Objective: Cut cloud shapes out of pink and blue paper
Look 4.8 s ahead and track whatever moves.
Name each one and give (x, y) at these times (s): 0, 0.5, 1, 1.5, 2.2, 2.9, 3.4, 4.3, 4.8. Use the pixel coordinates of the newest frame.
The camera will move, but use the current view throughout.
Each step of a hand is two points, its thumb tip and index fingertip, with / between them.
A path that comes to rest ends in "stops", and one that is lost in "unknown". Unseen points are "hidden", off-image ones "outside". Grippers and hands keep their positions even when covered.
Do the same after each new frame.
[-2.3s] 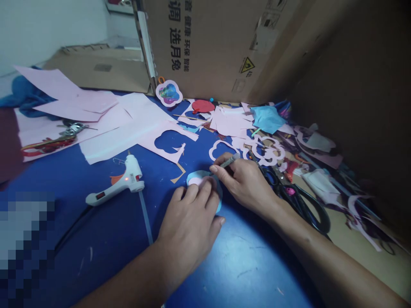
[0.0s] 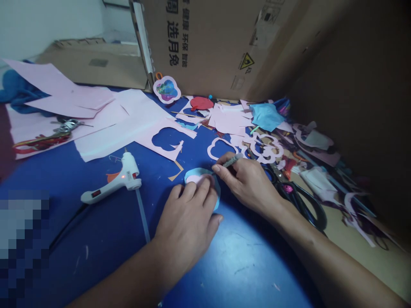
gray pen: (227, 163) (227, 164) (228, 164) (229, 165) (230, 165) (231, 166) (230, 168) (240, 159) (242, 167)
right hand: (214, 166)/(218, 173) (214, 165)/(218, 174) (217, 166)/(219, 172) (217, 166)/(220, 174) (218, 167)/(223, 176) (218, 167)/(223, 177) (218, 170)/(222, 179) (225, 159)/(228, 173) (229, 170)/(229, 175)

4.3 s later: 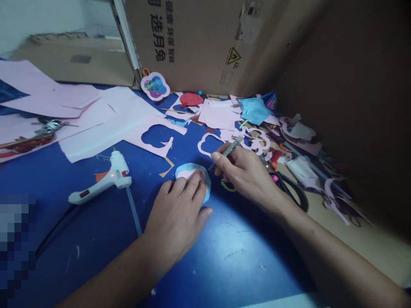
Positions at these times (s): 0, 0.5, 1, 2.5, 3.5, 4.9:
gray pen: (227, 152) (229, 160) (224, 162) (224, 158) (223, 164) (223, 165)
right hand: (212, 153)/(216, 167) (217, 164)/(217, 168) (211, 168)/(212, 173) (213, 164)/(214, 167) (212, 169)/(212, 173) (212, 172)/(214, 175)

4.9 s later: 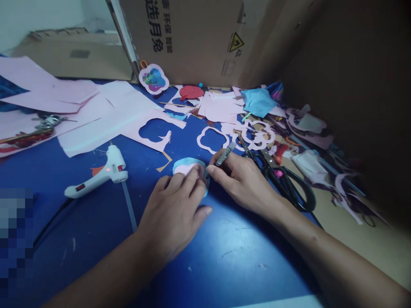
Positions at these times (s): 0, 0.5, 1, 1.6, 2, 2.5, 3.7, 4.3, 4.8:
left hand: (206, 204)/(205, 180) (207, 206)/(205, 180) (207, 206)/(207, 181) (201, 194)/(206, 183) (196, 189)/(204, 183) stops

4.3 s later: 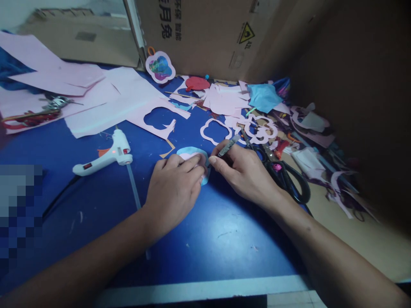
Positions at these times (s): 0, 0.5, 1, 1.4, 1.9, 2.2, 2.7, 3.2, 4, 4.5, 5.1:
gray pen: (223, 151) (223, 153) (221, 156) (218, 158) (220, 157) (218, 159) (223, 154) (225, 152) stops
right hand: (211, 158)/(214, 162) (212, 159)/(213, 164) (210, 164)/(213, 169) (207, 165)/(209, 169) (209, 164)/(211, 168) (208, 166)/(209, 170) (211, 162)/(213, 167) (214, 159)/(215, 165) (215, 157)/(217, 162) stops

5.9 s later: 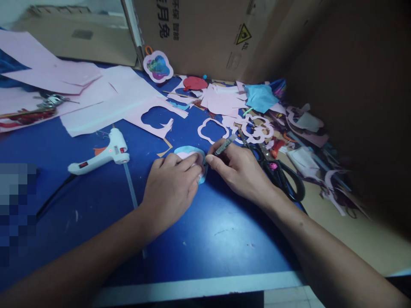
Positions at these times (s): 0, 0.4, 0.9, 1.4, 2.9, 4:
gray pen: (220, 150) (222, 149) (225, 147) (223, 150) (214, 161) (216, 159)
right hand: (210, 156)/(211, 159) (210, 155)/(211, 160) (212, 152)/(212, 156) (210, 159)/(212, 164) (201, 170)/(203, 173) (204, 167)/(207, 170)

